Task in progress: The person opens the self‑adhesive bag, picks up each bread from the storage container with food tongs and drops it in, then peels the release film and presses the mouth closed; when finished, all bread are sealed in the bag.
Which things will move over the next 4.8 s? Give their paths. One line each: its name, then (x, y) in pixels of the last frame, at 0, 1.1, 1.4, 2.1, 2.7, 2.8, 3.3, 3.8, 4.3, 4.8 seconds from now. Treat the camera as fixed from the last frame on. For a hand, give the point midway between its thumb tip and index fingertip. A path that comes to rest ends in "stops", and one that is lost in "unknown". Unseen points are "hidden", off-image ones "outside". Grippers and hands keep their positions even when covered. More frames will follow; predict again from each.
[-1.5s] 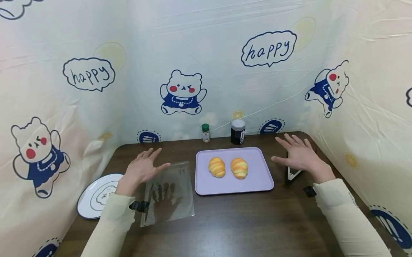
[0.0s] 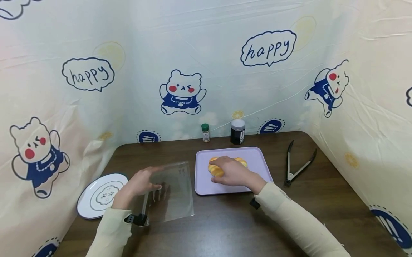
clear plastic bag: (168, 193) (169, 192) (168, 193) (170, 195) (164, 194) (163, 194) (170, 187) (185, 185) (190, 186) (190, 184)
left hand: (156, 178) (153, 187) (153, 189) (152, 189) (148, 179) (148, 177) (153, 169) (168, 170) (179, 171) (196, 173)
right hand: (205, 172) (185, 192) (184, 195) (184, 198) (188, 186) (189, 183) (200, 170) (198, 169) stops

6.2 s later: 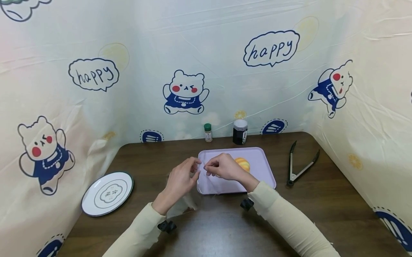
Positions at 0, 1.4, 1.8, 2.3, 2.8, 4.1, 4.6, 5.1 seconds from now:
left hand: (194, 169) (190, 173) (184, 170) (186, 172) (192, 175) stops
right hand: (199, 170) (202, 169) (205, 169) (205, 171) (206, 172) (266, 158) (289, 169) (292, 167)

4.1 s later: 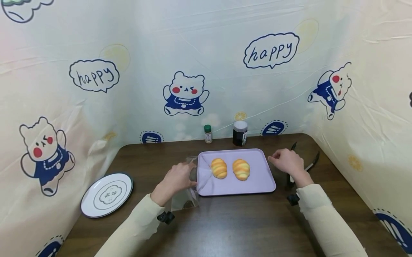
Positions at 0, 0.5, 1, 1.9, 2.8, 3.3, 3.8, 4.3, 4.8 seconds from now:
clear plastic bag: (189, 184) (189, 184) (188, 184) (187, 183) (178, 180) (180, 179) (173, 171) (178, 183) (180, 182)
black and steel food tongs: (303, 166) (300, 166) (300, 166) (294, 160) (291, 157) (289, 154) (289, 154) (279, 154) (254, 160)
left hand: (190, 176) (189, 177) (189, 176) (188, 177) (177, 175) (181, 174) (171, 168) (182, 178) (184, 176)
right hand: (266, 159) (288, 170) (291, 168) (297, 173) (295, 162) (294, 160) (294, 159) (283, 157) (260, 163)

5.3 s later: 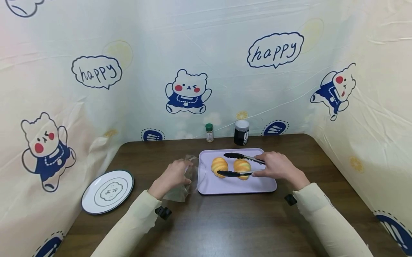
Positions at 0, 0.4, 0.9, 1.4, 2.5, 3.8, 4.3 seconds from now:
black and steel food tongs: (247, 166) (242, 168) (241, 167) (239, 161) (228, 172) stops
golden striped bread roll: (220, 168) (219, 167) (217, 166) (210, 156) (200, 172) stops
right hand: (248, 167) (245, 169) (244, 169) (244, 164) (233, 172) (230, 173) (230, 174)

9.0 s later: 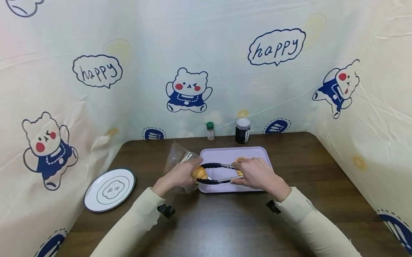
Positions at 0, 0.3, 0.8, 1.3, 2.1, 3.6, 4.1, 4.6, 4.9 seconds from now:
right hand: (226, 175) (227, 175) (229, 179) (229, 180) (226, 178) (224, 178) (223, 182) (220, 184) (219, 181)

